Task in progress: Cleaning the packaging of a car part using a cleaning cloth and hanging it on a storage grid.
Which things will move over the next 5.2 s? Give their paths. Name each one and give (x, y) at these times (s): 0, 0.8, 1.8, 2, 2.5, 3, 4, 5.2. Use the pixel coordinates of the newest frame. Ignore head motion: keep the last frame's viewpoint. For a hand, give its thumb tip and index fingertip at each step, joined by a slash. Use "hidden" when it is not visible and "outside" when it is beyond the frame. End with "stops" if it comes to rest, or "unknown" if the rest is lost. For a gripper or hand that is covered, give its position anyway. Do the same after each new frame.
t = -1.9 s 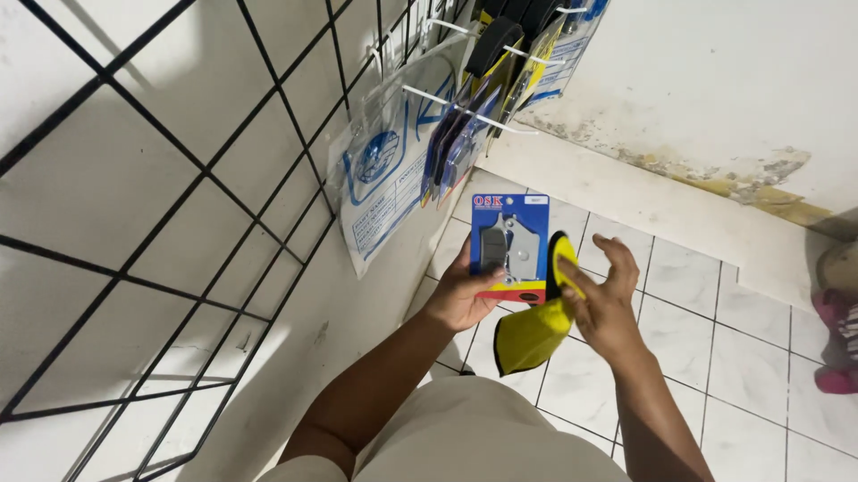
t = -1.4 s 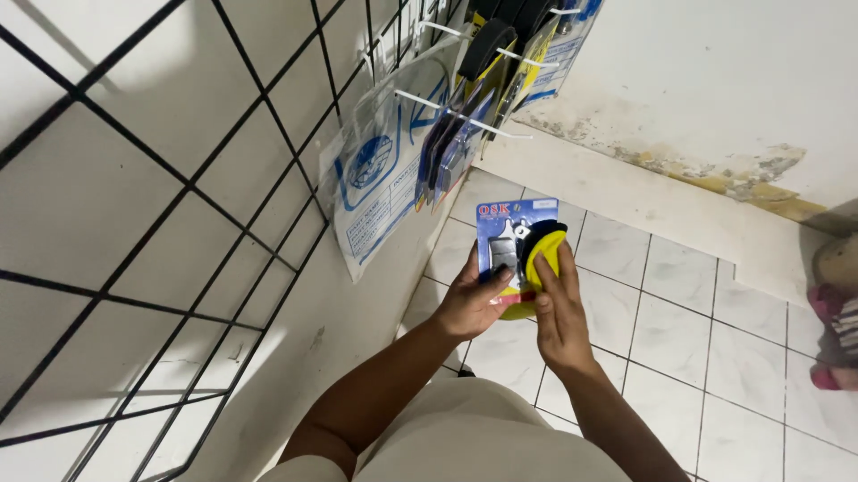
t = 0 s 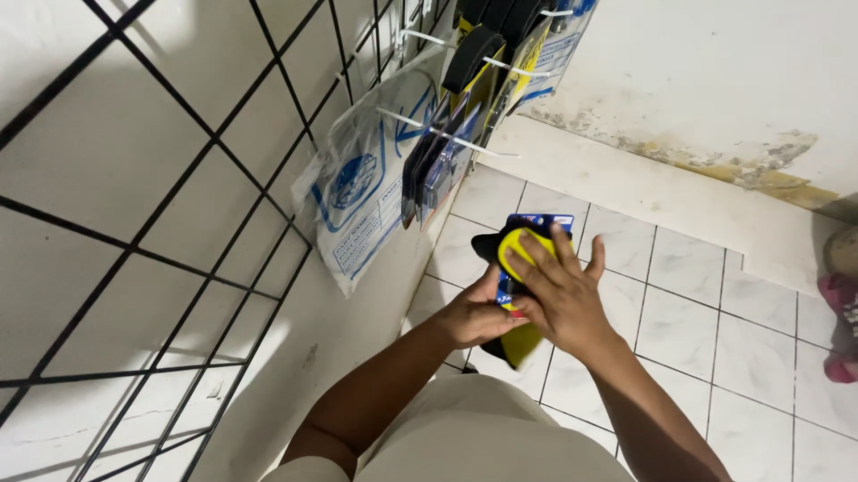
blue OSK brake pad package: (534, 257) (524, 284) (518, 243) (526, 245) (540, 243) (540, 220) (559, 203) (521, 214)
yellow and grey cleaning cloth: (520, 278) (533, 257) (517, 324) (520, 325) (542, 327) (599, 275) (571, 291) (552, 308)
left hand: (513, 321)/(525, 247) (506, 330)/(516, 243) (515, 305)/(494, 223) (522, 305)/(502, 221) (528, 301)/(520, 221) (525, 271)/(518, 205) (523, 224)/(549, 207) (505, 305)/(449, 213)
right hand: (513, 304)/(504, 252) (525, 287)/(510, 243) (539, 273)/(556, 224) (553, 274)/(557, 239) (584, 261)/(568, 246) (603, 272)/(601, 260) (575, 279)/(546, 269) (545, 253)/(525, 243)

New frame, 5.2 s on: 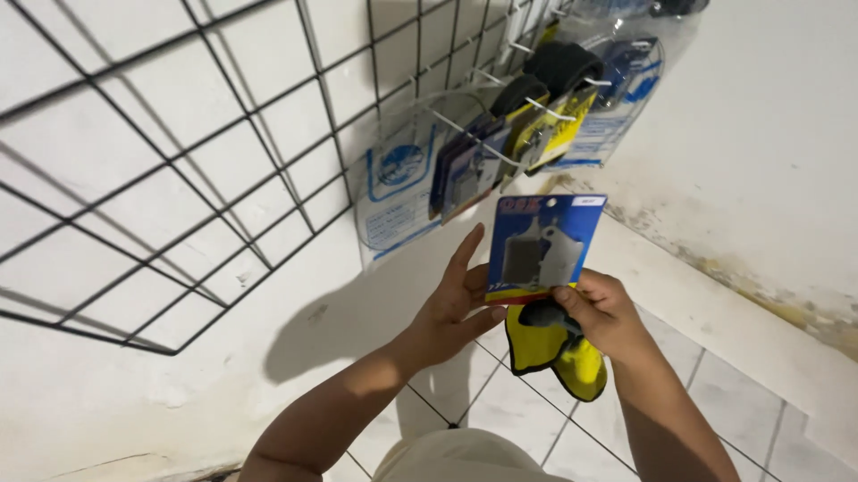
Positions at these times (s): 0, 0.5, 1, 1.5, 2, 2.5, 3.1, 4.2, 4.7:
blue OSK brake pad package: (542, 249) (464, 211) (350, 155) (205, 0) outside outside hidden hidden hidden
yellow and grey cleaning cloth: (555, 348) (493, 325) (461, 271) (389, 204) (346, 118) (318, 113) (299, 114) (266, 37) (273, 41)
left hand: (505, 315)/(478, 229) (414, 298)/(393, 222) (306, 300)/(231, 196) (147, 224)/outside unknown
right hand: (560, 296)/(543, 282) (495, 264)/(476, 257) (427, 216)/(412, 217) (341, 115)/(343, 135) outside outside outside unknown

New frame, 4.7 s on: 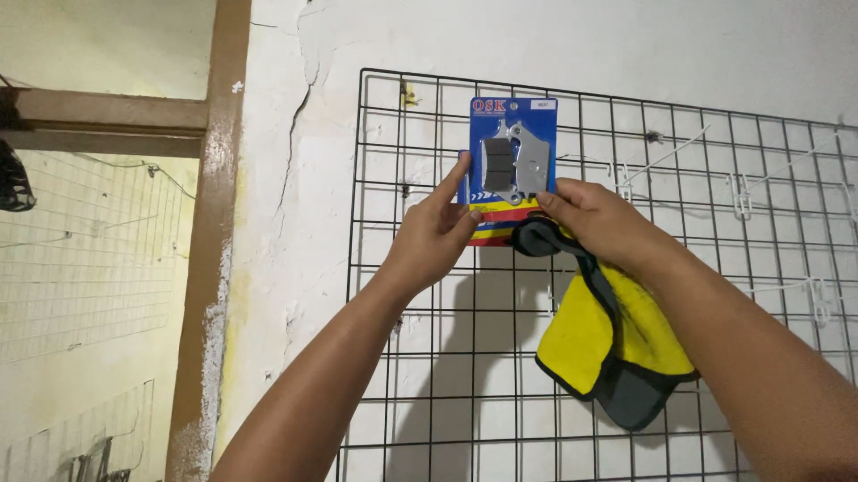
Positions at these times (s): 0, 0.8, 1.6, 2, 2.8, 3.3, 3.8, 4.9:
blue OSK brake pad package: (512, 158) (519, 167) (520, 168) (520, 164) (514, 185) (510, 192) (498, 195) (504, 176)
yellow and grey cleaning cloth: (614, 328) (608, 335) (615, 335) (608, 334) (615, 346) (615, 350) (616, 348) (663, 382)
left hand: (474, 216)/(467, 151) (480, 223)/(473, 159) (473, 220)/(469, 155) (475, 218)/(471, 151) (471, 234)/(467, 175) (470, 239)/(467, 185) (467, 245)/(459, 189) (460, 260)/(452, 205)
right hand: (535, 192)/(545, 230) (549, 208)/(547, 235) (555, 208)/(537, 226) (555, 207)/(536, 221) (544, 224)/(535, 246) (543, 227)/(532, 245) (530, 225)/(536, 249) (547, 298)/(576, 314)

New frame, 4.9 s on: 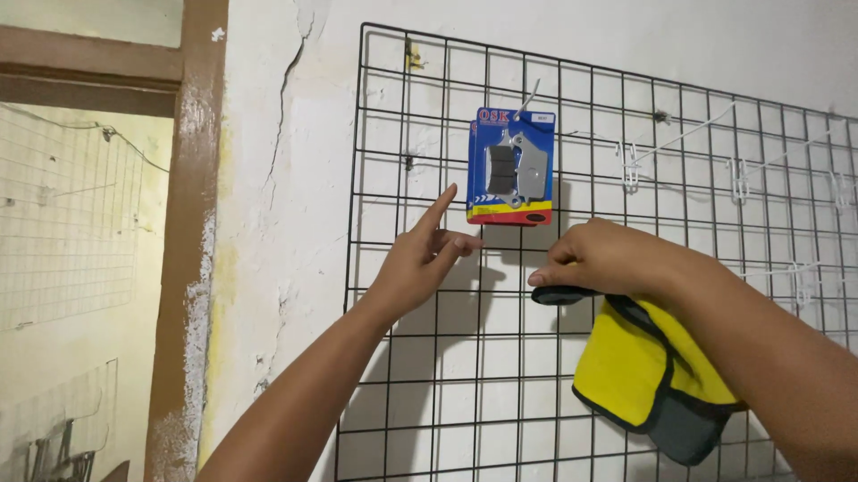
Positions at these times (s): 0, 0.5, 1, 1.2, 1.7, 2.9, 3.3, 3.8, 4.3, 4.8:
yellow and grey cleaning cloth: (650, 368) (806, 420) outside outside outside outside outside outside outside outside
blue OSK brake pad package: hidden hidden (611, 475) (611, 475) (611, 475) outside outside outside outside outside
left hand: (458, 240)/(452, 183) (387, 324)/(387, 260) outside outside outside/(541, 475) outside outside outside outside outside
right hand: (543, 282)/(570, 299) (748, 308)/(745, 323) outside outside outside outside outside outside outside outside

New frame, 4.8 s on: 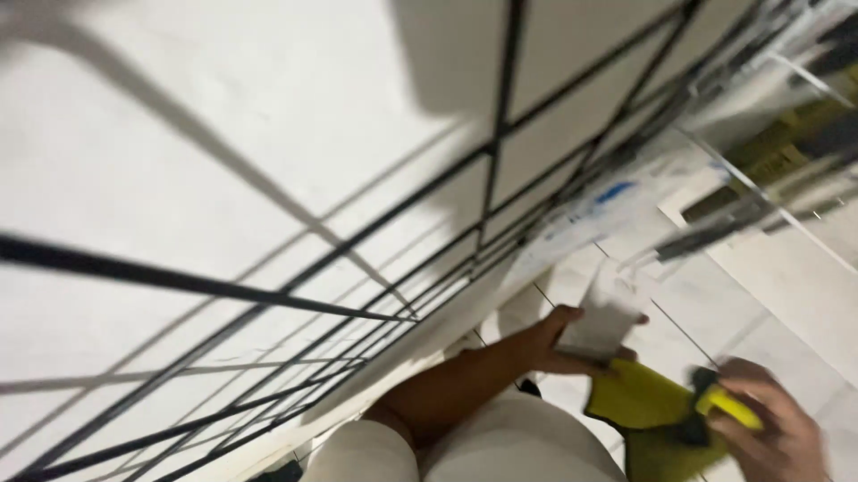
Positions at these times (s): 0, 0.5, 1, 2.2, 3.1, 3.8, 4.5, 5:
yellow and grey cleaning cloth: (660, 418) (648, 347) (623, 329) (628, 366) (647, 353) (662, 361) (629, 363) (631, 375)
blue OSK brake pad package: (607, 312) (640, 321) (653, 308) (649, 316) (659, 321) (662, 323) (639, 316) (658, 331)
left hand: (579, 316)/(639, 319) (593, 300)/(626, 331) (633, 365)/(638, 324) (619, 316)/(647, 300) (609, 291)/(634, 318) (633, 286)/(692, 313) (603, 280)/(639, 293) (615, 302)/(658, 324)
right hand: (713, 427)/(720, 388) (608, 367)/(619, 361) (565, 370)/(599, 330) (632, 387)/(608, 358) (636, 364)/(611, 350) (655, 383)/(638, 386) (650, 410)/(622, 360) (619, 406)/(627, 391)

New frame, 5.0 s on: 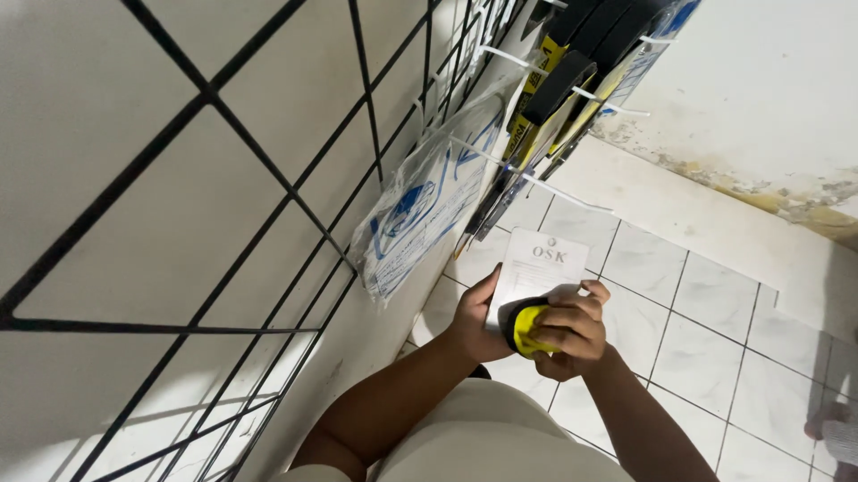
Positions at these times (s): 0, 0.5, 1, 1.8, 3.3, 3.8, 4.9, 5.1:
yellow and grey cleaning cloth: (530, 328) (539, 319) (546, 328) (532, 312) (534, 291) (529, 298) (542, 335) (538, 326)
blue OSK brake pad package: (538, 281) (522, 280) (526, 287) (528, 289) (543, 286) (546, 289) (528, 302) (523, 299)
left hand: (496, 270)/(533, 276) (531, 334)/(516, 268) (529, 342)/(520, 276) (526, 342)/(528, 279) (517, 332)/(518, 278) (518, 326)/(513, 261) (521, 317)/(530, 266) (508, 292)/(524, 271)
right hand: (529, 360)/(532, 343) (549, 327)/(526, 313) (556, 330)/(541, 322) (535, 315)/(522, 289) (483, 330)/(517, 256) (498, 310)/(509, 260) (527, 270)/(536, 257) (531, 259)/(545, 262)

